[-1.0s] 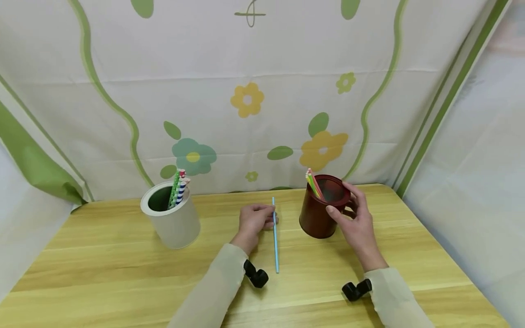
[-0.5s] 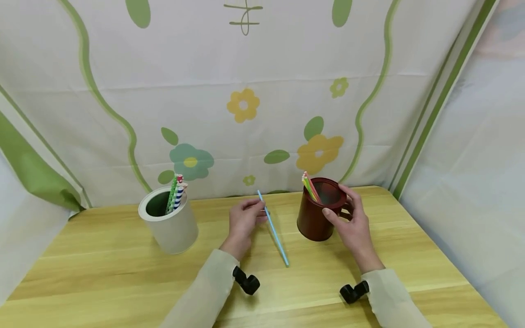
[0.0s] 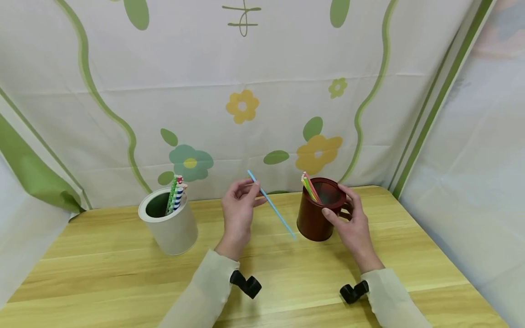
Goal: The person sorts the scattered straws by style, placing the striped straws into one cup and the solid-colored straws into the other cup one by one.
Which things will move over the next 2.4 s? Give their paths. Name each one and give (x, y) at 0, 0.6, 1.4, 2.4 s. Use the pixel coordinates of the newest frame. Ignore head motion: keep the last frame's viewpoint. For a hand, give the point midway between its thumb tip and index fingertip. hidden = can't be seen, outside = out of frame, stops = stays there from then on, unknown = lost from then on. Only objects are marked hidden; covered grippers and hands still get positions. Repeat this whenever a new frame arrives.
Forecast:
light blue straw: (272, 204) (280, 179) (308, 187) hidden
left hand: (257, 182) (261, 168) (302, 178) (309, 186)

